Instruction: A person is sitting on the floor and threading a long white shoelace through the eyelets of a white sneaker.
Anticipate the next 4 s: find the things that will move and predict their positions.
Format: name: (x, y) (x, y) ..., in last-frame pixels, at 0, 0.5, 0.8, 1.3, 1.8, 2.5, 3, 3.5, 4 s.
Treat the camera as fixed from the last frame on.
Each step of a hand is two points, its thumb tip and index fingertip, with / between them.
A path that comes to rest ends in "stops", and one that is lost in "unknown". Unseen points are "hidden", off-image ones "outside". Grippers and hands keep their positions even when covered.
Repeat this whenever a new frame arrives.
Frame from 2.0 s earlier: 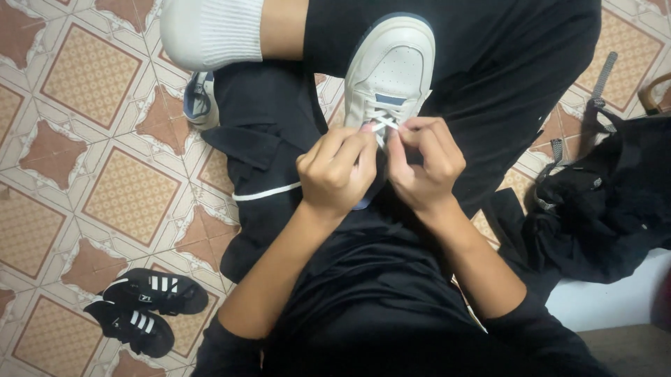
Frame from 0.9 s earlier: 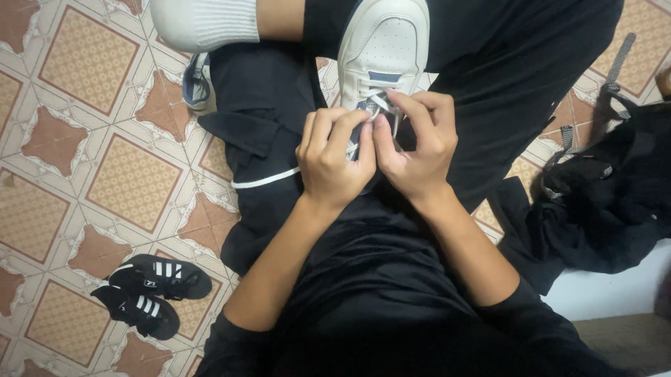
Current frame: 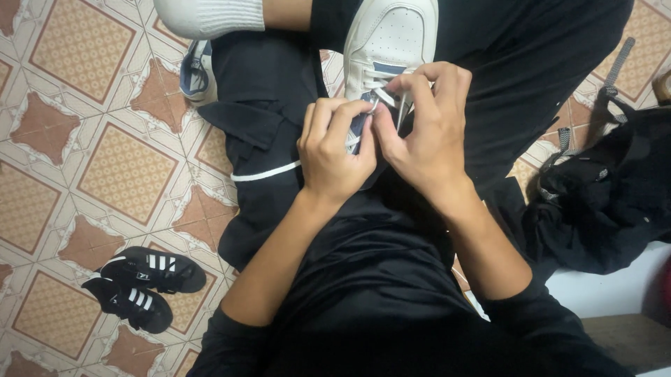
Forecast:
right hand: (381, 106)/(391, 86) (380, 109)/(386, 92) (375, 113)/(385, 81) (369, 114)/(390, 87) (373, 116)/(381, 82) (381, 93)/(382, 88) (392, 96)/(402, 98) (380, 109)/(386, 102) (380, 111)/(387, 109)

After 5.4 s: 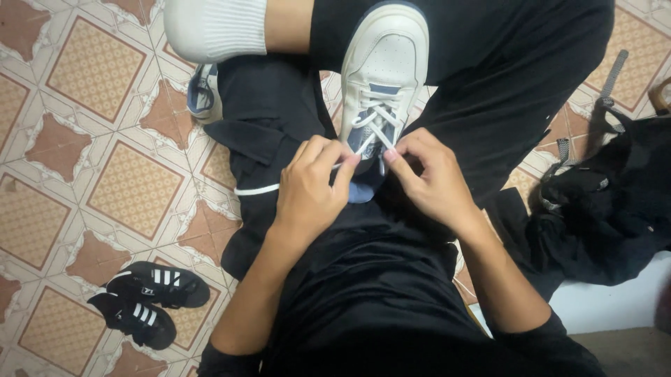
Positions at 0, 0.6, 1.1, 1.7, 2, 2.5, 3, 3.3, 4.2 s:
white and blue sneaker: (381, 102) (380, 116) stops
long white shoelace: (375, 121) (375, 135) (371, 138) (378, 131) (382, 137) (385, 130) (380, 129) (376, 127) (384, 135)
left hand: (361, 160)/(346, 167) (336, 172)/(327, 186) (315, 179)/(309, 196) (265, 217)/(269, 227) (298, 209)/(294, 188) (384, 159)/(379, 123) (354, 182)/(342, 149) (342, 194)/(335, 164) (302, 219)/(298, 218)
right hand: (385, 155)/(396, 162) (404, 164)/(409, 179) (410, 168)/(416, 186) (492, 191)/(482, 212) (670, 236)/(642, 252) outside outside (645, 119)/(641, 116) (430, 186)/(441, 198)

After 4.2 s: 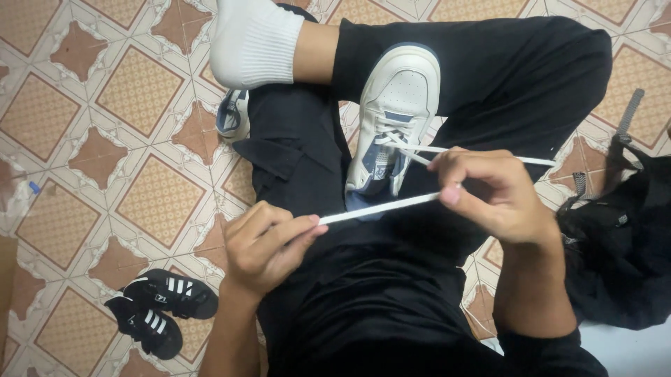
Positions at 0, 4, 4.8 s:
long white shoelace: (398, 146) (408, 135) (408, 135)
left hand: (319, 221)/(316, 218) (381, 168)/(369, 183) (385, 166)/(371, 183)
right hand: (441, 193)/(451, 206) outside (410, 156)/(411, 156)

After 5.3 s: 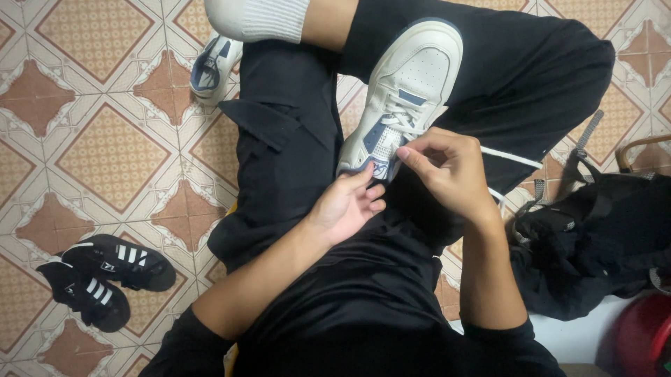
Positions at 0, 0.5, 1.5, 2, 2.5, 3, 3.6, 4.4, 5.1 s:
left hand: (378, 155)/(358, 171) (379, 155)/(356, 170) (380, 154)/(367, 168) (380, 155)/(368, 168) (380, 156)/(370, 168) (380, 156)/(374, 170) (379, 164)/(382, 172) (378, 179)/(383, 186) (367, 148)/(377, 138)
right hand: (399, 153)/(400, 154) (401, 149)/(399, 152) (395, 144)/(397, 146) (396, 142)/(404, 141) (402, 146)/(405, 148) (397, 143)/(399, 145) (381, 143)/(387, 136) (368, 142)/(369, 147) (359, 155)/(360, 151)

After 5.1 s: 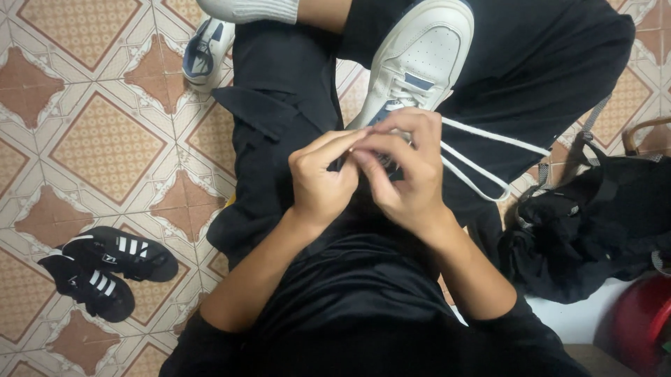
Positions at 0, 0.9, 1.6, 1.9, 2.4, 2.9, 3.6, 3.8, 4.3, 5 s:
long white shoelace: (405, 104) (407, 109) (403, 109) (403, 111) (405, 117) (405, 118) (407, 118) (405, 118) (403, 111) (399, 113)
left hand: (365, 138)/(375, 128) (393, 139)/(361, 125) (379, 128)/(389, 119) (373, 117)/(380, 107) (377, 117)/(377, 111) (379, 119)/(381, 114) (381, 124)/(383, 120) (382, 126)/(385, 120) (385, 135)/(383, 113) (378, 133)/(382, 112)
right hand: (357, 146)/(358, 142) (391, 146)/(386, 143) (389, 139)/(392, 148) (390, 143)/(399, 137) (381, 149)/(384, 144) (382, 146)/(384, 140) (383, 138)/(390, 135) (383, 136)/(389, 131) (381, 122)/(378, 120) (380, 138)/(384, 142)

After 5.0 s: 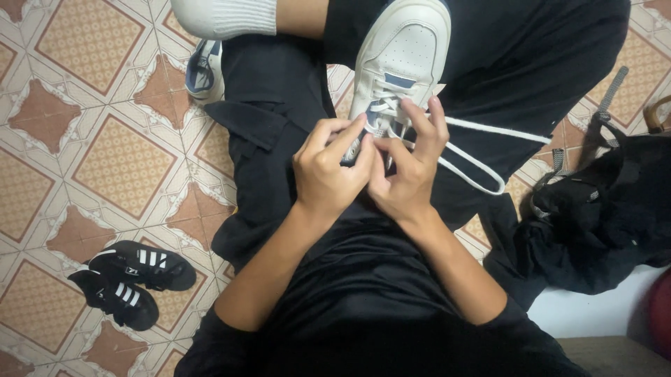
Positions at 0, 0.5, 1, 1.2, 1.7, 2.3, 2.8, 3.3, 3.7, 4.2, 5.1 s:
right hand: (370, 139)/(375, 142) (386, 169)/(390, 173) (388, 186)/(391, 190) (399, 205)/(403, 208) (430, 254)/(433, 260) (474, 300)/(477, 304) (490, 313)/(489, 317) (470, 227)/(476, 226) (395, 164)/(399, 170) (390, 177)/(399, 189) (399, 176)/(399, 168)

